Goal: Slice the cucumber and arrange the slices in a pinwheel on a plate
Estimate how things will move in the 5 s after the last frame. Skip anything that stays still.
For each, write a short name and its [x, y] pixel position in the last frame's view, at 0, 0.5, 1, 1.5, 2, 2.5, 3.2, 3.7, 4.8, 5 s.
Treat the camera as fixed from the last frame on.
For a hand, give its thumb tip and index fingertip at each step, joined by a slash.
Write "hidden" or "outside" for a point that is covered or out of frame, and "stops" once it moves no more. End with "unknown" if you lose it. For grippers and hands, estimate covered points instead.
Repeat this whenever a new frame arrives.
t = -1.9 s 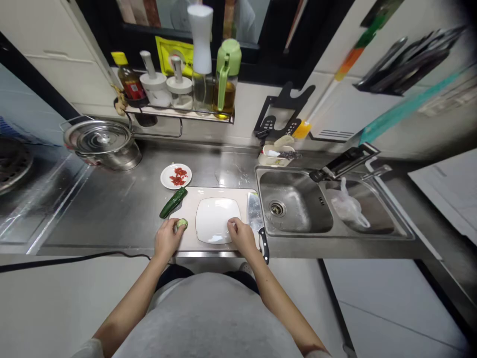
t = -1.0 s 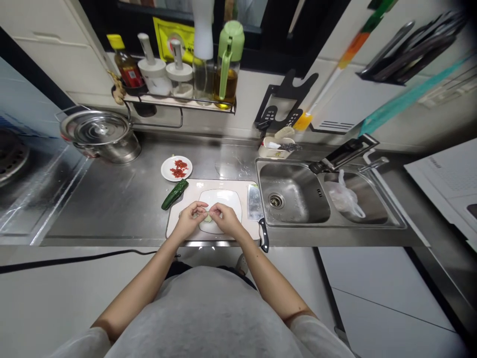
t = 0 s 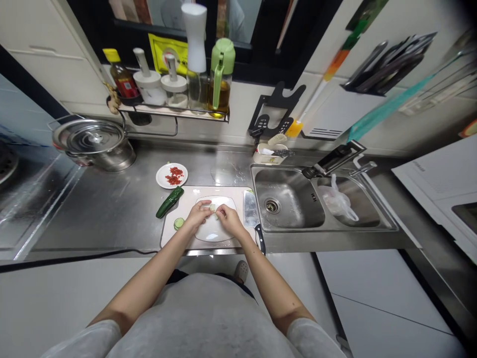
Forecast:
thin cucumber slice: hidden hidden hidden hidden hidden hidden [180, 222] [180, 222] [178, 217] [182, 212]
left hand: [214, 210]/[211, 202] [211, 201]/[213, 192] [213, 202]/[215, 199] [213, 201]/[214, 196] [213, 202]/[214, 196] [212, 201]/[211, 193] [177, 222]/[174, 219] [178, 222]/[179, 221] [175, 216]/[175, 209] [177, 208]/[180, 209]
right hand: [218, 212]/[216, 213] [219, 203]/[218, 205] [220, 204]/[220, 203] [219, 207]/[218, 207] [219, 208]/[218, 207] [224, 205]/[224, 201] [235, 217]/[233, 215] [223, 223]/[220, 220] [183, 215]/[180, 217] [187, 209]/[184, 212]

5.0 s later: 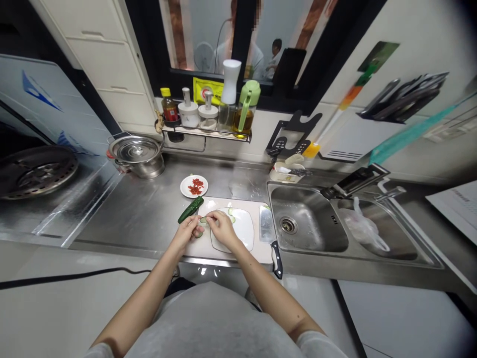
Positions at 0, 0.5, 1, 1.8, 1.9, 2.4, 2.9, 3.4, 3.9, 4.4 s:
thin cucumber slice: [203, 220] [215, 219] [214, 217] [231, 215] stops
left hand: [199, 216]/[201, 217] [213, 219]/[209, 206] [217, 218]/[212, 205] [227, 219]/[229, 212] [227, 217]/[229, 211] [227, 214]/[230, 211] [228, 214]/[229, 211] [231, 213]/[230, 213] [224, 210]/[223, 209] [193, 227]/[192, 225]
right hand: [208, 217]/[205, 219] [218, 220]/[217, 223] [220, 219]/[221, 223] [234, 216]/[236, 217] [234, 215]/[235, 216] [234, 213]/[236, 213] [235, 211]/[238, 210] [240, 215]/[242, 214] [246, 213]/[245, 214] [260, 230]/[257, 232]

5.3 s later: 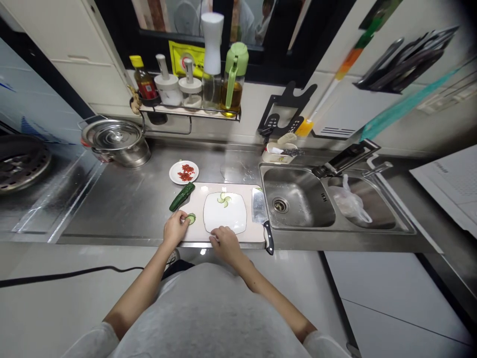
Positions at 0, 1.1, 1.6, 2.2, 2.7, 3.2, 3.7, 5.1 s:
thin cucumber slice: [190, 219] [189, 217] [207, 212] [229, 215] [241, 216] [239, 213] stops
left hand: [189, 218]/[187, 217] [185, 214]/[186, 215] [206, 208]/[205, 205] [227, 208]/[227, 209] [240, 213]/[236, 206] [236, 211]/[237, 204] [236, 208]/[238, 203] [230, 217]/[239, 212]
right hand: [212, 236]/[212, 236] [219, 228]/[217, 230] [215, 210]/[214, 207] [234, 213]/[231, 216] [245, 216]/[242, 219] [244, 213]/[242, 215] [242, 213]/[241, 211] [242, 217]/[239, 214]

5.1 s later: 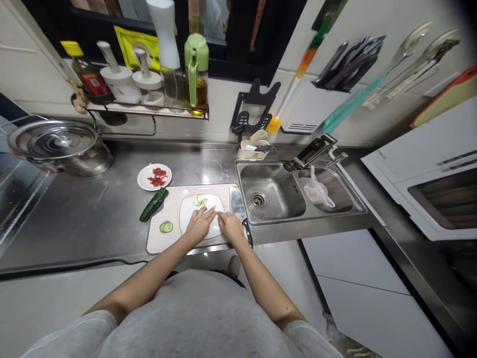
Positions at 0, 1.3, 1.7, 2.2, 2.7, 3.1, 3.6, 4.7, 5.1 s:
thin cucumber slice: [166, 227] [166, 227] [166, 227] [165, 226] [166, 227] [168, 224] [179, 218] [182, 214] [185, 214]
left hand: [208, 219]/[217, 212] [174, 220]/[177, 209] [159, 228]/[159, 223] [167, 227]/[164, 226] [166, 227]/[166, 225] [170, 219]/[169, 217] [180, 216]/[178, 208] [183, 217]/[182, 206] [187, 218]/[185, 206]
right hand: [220, 217]/[218, 214] [236, 217]/[233, 213] [228, 215]/[226, 212] [222, 217]/[220, 215] [220, 220]/[218, 217] [212, 217]/[210, 215] [183, 215]/[184, 215] [189, 218]/[191, 222] [192, 216]/[195, 220]

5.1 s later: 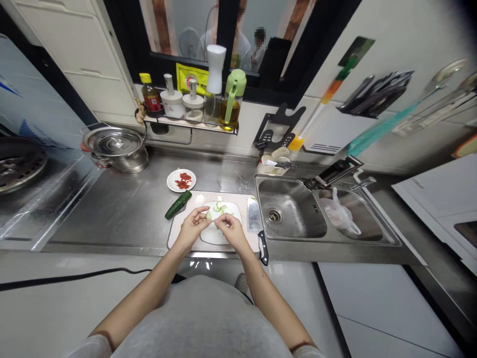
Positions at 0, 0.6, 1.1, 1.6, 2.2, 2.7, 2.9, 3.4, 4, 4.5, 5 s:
thin cucumber slice: [211, 216] [234, 225] [235, 220] [236, 218] [238, 218] [239, 217] [235, 218] stops
thin cucumber slice: hidden [186, 227] [186, 227] [186, 227] [186, 227] [186, 227] [186, 227] [186, 227] [188, 226] [189, 225] [209, 224]
left hand: [212, 220]/[209, 209] [232, 227]/[229, 224] [232, 221]/[231, 221] [231, 220]/[230, 220] [234, 218]/[231, 220] [234, 218]/[230, 219] [227, 215]/[225, 216] [190, 225]/[190, 223] [188, 226]/[189, 226] [188, 226]/[190, 227] [209, 222]/[208, 217]
right hand: [216, 219]/[217, 223] [237, 223]/[237, 225] [238, 219]/[237, 220] [238, 218]/[238, 217] [241, 217]/[241, 216] [241, 216]/[242, 217] [247, 216]/[246, 216] [251, 223]/[248, 226] [241, 222]/[239, 226] [229, 228]/[228, 231] [210, 227]/[209, 226]

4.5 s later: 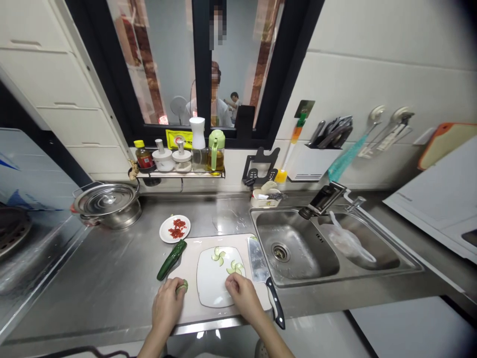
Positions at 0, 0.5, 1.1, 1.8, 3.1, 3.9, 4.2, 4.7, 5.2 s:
thin cucumber slice: [183, 285] [205, 282] [209, 266] [212, 267] [221, 283] [217, 288] stops
left hand: [182, 287]/[184, 287] [204, 280]/[204, 272] [206, 263]/[205, 262] [212, 266]/[208, 259] [219, 277]/[217, 267] [217, 285]/[218, 280] stops
right hand: [229, 282]/[228, 287] [207, 286]/[205, 284] [215, 265]/[213, 264] [215, 272]/[215, 274] [224, 282]/[223, 287] [221, 293]/[221, 293] stops

